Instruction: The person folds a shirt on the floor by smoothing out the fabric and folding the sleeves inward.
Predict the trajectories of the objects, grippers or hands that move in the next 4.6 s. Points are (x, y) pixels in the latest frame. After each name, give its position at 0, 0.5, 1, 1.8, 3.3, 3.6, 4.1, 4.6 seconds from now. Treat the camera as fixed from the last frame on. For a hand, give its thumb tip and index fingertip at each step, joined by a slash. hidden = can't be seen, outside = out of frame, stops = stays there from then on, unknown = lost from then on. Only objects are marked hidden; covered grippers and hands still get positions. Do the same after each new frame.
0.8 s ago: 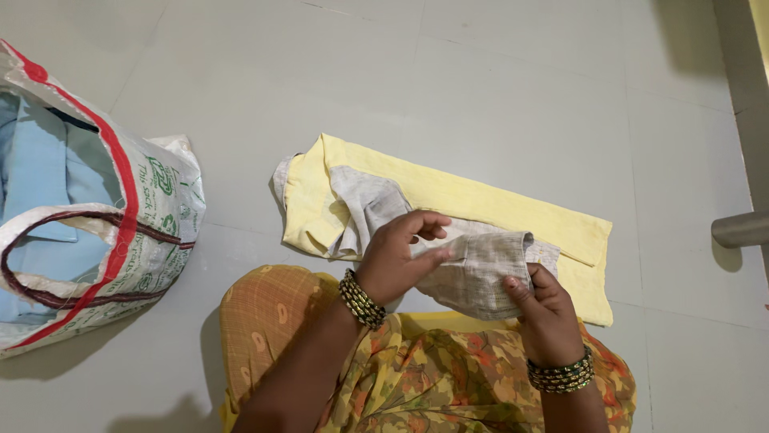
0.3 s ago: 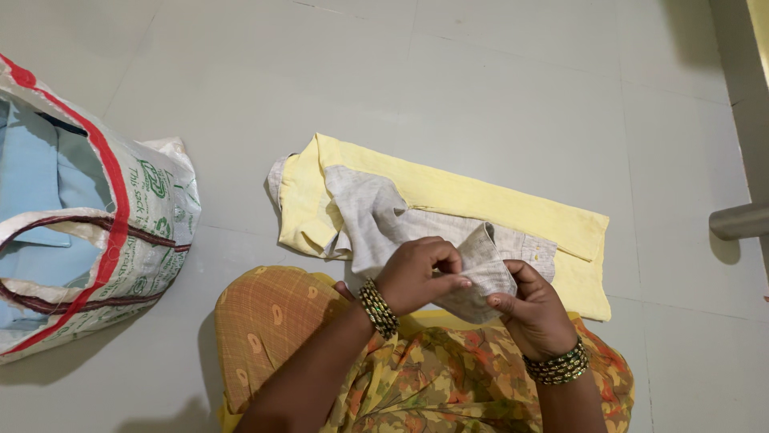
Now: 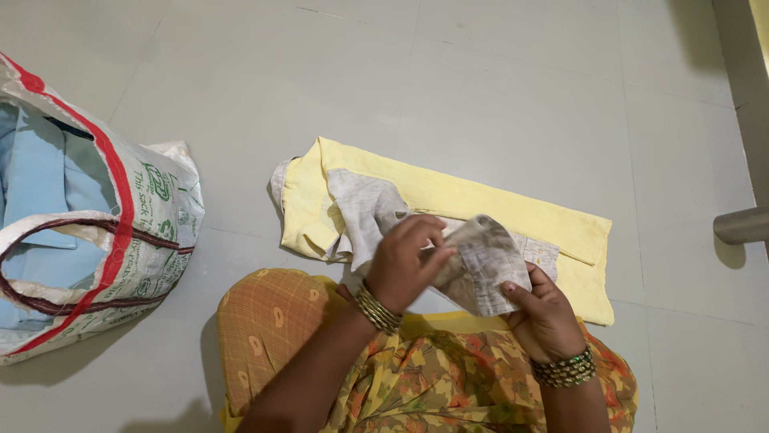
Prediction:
yellow shirt with grey sleeves: (447, 236) (451, 240) (454, 232) (446, 246) (433, 242) (436, 242) (430, 249) (426, 255)
left hand: (457, 249)/(444, 247) (520, 351)/(510, 346) (364, 193)/(333, 196) (328, 209)/(330, 208) (406, 242)/(401, 226) (385, 236)/(389, 235) (355, 196)/(355, 201) (331, 189)/(330, 179)
right hand: (509, 288)/(506, 261) (531, 319)/(519, 299) (607, 316)/(668, 244) (593, 285)/(595, 269) (528, 252)/(538, 245) (534, 252)/(531, 241) (526, 252)/(530, 246) (519, 240)/(528, 238)

